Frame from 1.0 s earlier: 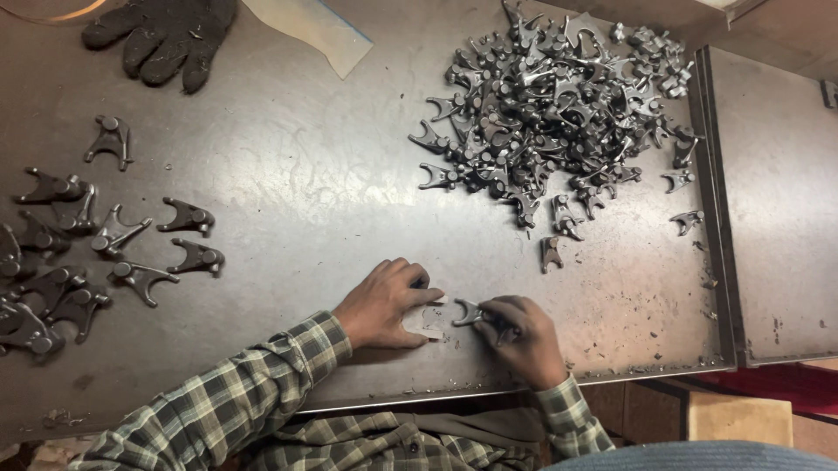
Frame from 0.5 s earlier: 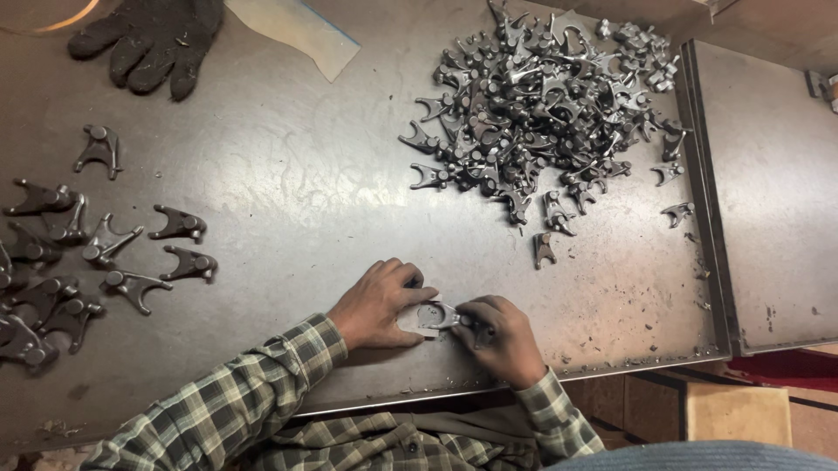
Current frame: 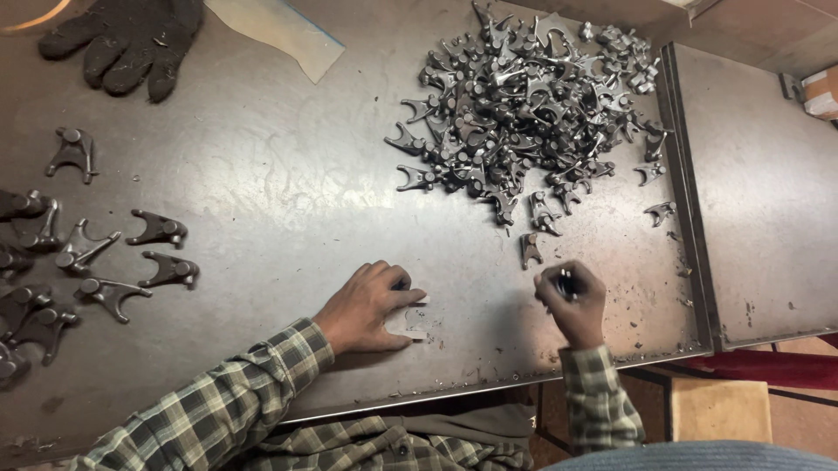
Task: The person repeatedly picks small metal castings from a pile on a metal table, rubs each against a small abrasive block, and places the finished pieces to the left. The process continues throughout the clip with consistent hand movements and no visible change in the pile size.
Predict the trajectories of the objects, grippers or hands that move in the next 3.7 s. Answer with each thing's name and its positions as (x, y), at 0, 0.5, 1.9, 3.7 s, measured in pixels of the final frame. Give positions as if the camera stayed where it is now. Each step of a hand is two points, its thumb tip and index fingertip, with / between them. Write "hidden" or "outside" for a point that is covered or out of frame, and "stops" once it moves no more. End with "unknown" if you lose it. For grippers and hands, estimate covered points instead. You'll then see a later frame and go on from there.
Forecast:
fork-shaped metal casting: (530, 249) (530, 289) (568, 317) hidden
left hand: (410, 343)/(423, 296) (407, 343)/(422, 296) (407, 344)/(427, 294) (421, 284)/(417, 276)
right hand: (536, 274)/(542, 270) (535, 283)/(537, 269) (575, 312)/(565, 313) unknown

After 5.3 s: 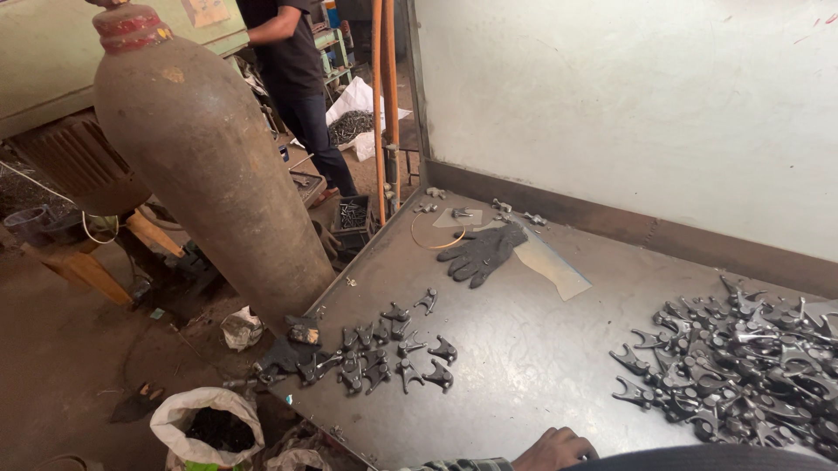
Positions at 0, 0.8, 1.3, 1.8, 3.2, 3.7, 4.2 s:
left hand: outside/(605, 467) outside outside outside (594, 461)/(600, 456) outside outside

